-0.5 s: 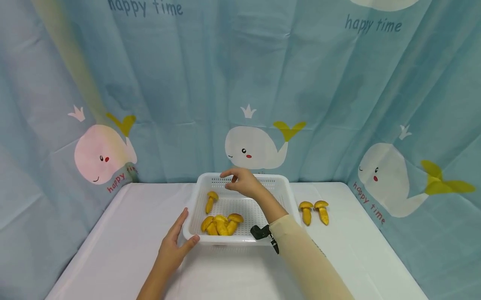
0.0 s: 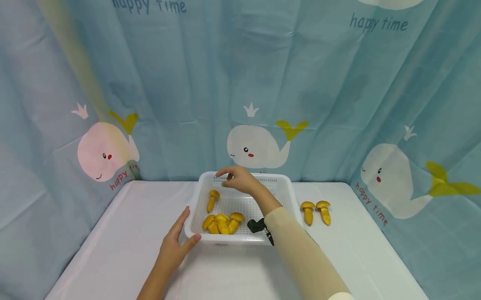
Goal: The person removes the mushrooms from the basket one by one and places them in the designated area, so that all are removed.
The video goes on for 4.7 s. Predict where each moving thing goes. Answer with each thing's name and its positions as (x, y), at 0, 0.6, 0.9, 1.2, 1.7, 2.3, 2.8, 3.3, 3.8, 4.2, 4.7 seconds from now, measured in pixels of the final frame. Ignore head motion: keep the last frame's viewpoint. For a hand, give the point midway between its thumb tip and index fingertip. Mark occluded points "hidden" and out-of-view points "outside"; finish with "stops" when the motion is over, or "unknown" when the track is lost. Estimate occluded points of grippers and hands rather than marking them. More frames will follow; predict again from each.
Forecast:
yellow mushroom: (213, 200) (213, 200) (213, 200) (213, 200) (211, 200) (212, 201) (211, 199) (214, 190) (224, 188) (234, 192) (250, 194)
right hand: (213, 182) (209, 192) (209, 193) (208, 195) (206, 195) (204, 197) (204, 193) (207, 184) (218, 180) (229, 184) (245, 187)

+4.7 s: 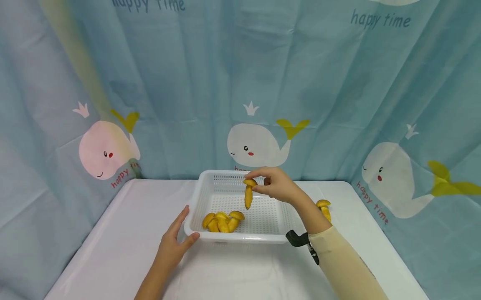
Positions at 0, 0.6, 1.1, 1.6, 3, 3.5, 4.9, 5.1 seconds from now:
yellow mushroom: (249, 193) (267, 195) (282, 193) (304, 194) (336, 200) (342, 204) (340, 209) (338, 210)
right hand: (244, 185) (264, 187) (279, 186) (302, 186) (332, 193) (338, 198) (336, 203) (334, 204)

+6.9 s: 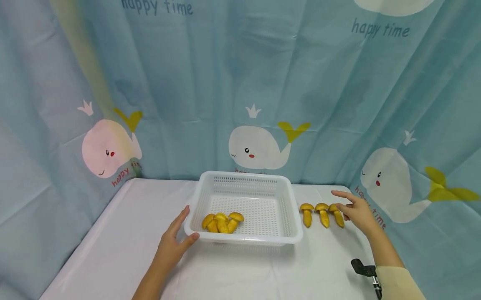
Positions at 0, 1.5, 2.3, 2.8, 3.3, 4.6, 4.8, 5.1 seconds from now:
right hand: (331, 200) (271, 195) (240, 197) (230, 201) (229, 211) (232, 219) (232, 216) (231, 211)

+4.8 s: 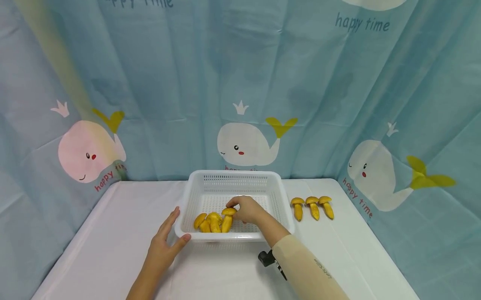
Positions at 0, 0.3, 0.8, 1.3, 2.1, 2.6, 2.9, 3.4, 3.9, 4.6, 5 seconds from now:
yellow mushroom: (228, 219) (226, 216) (225, 211) (230, 213) (256, 222) (271, 223) (274, 226) (283, 226) (294, 222) (307, 221) (308, 224)
right hand: (224, 215) (222, 210) (222, 204) (227, 205) (254, 212) (269, 214) (272, 217) (280, 216) (291, 212) (303, 211) (304, 214)

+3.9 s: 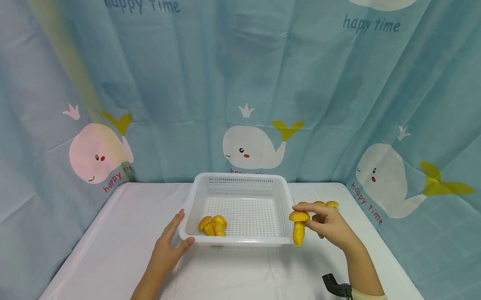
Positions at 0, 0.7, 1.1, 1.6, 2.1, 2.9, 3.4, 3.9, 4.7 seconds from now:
yellow mushroom: (299, 227) (313, 227) (314, 229) (315, 234) (314, 238) (312, 241) stops
right hand: (296, 217) (309, 216) (310, 219) (310, 226) (310, 230) (308, 233) (307, 234) (308, 232) (310, 215)

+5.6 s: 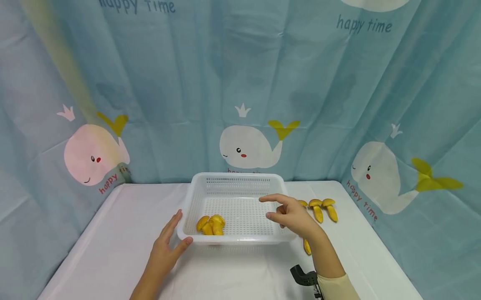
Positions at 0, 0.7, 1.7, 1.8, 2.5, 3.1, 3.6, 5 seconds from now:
yellow mushroom: (216, 225) (216, 225) (216, 225) (216, 225) (216, 224) (216, 224) (216, 218) (227, 214)
right hand: (258, 210) (222, 212) (208, 212) (207, 213) (211, 219) (211, 220) (210, 210) (223, 206)

